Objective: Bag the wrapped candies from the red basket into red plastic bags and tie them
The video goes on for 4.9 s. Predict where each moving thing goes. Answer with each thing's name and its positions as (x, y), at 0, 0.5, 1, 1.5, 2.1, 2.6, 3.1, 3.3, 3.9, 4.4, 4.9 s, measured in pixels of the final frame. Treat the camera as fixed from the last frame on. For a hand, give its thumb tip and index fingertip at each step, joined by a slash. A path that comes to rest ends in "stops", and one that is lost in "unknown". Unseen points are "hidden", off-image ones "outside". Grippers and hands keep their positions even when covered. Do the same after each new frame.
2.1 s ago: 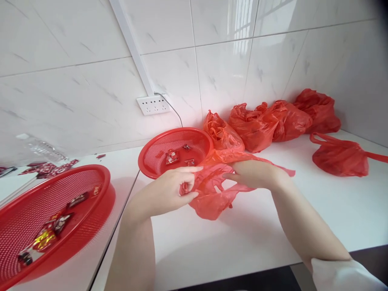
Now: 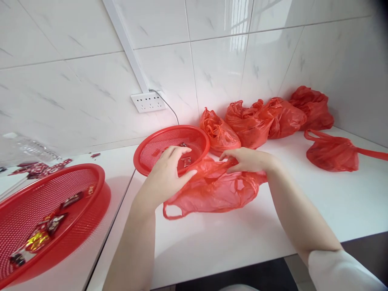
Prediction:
thin red plastic bag: (215, 188) (212, 189) (208, 196) (211, 193) (203, 193) stops
small round red basket: (172, 150) (172, 150) (172, 150) (172, 150) (162, 139) (189, 128) (173, 131) (174, 133) (153, 129) (173, 129) (155, 131)
red and white candy packet: (168, 155) (168, 155) (168, 155) (168, 155) (154, 133) (185, 155) (179, 156) (179, 158) (166, 154) (178, 155) (167, 155)
dark red patterned candy: (183, 145) (183, 145) (183, 145) (183, 145) (176, 128) (197, 153) (199, 143) (198, 148) (198, 187) stops
small red wrapped candy: (187, 161) (187, 161) (187, 161) (187, 161) (174, 159) (191, 171) (189, 172) (183, 171) (172, 167) (184, 174) (189, 178)
left hand: (195, 170)/(193, 156) (201, 194)/(205, 191) (204, 202)/(203, 185) (167, 168)/(177, 185) (164, 176)/(163, 175) (179, 180)/(180, 172) (175, 177)/(178, 171) (175, 177)/(176, 171) (165, 175)/(165, 168) (173, 176)/(174, 167) (166, 175)/(167, 170)
right hand: (231, 168)/(222, 160) (223, 184)/(219, 190) (208, 198)/(206, 196) (212, 191)/(203, 187) (195, 163)/(189, 159) (196, 165)/(199, 153) (201, 136)/(200, 133) (196, 140)/(195, 141) (195, 177)/(197, 174) (184, 183)/(170, 170) (189, 175)/(183, 175)

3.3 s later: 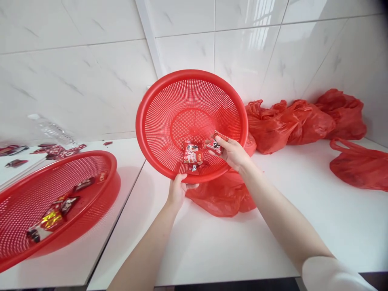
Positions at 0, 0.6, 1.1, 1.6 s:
small round red basket: (192, 127) (170, 120) (191, 122) (173, 123)
red and white candy packet: (193, 154) (179, 149) (192, 150) (181, 150)
dark red patterned candy: (215, 145) (213, 187) stops
small red wrapped candy: (195, 168) (184, 162) (197, 171) (203, 176)
left hand: (187, 173)/(188, 167) (177, 170)/(177, 163) (185, 172)/(186, 163) (178, 170)/(179, 166)
right hand: (215, 137)/(213, 137) (209, 176)/(211, 173) (197, 181)/(184, 166) (204, 173)/(198, 172)

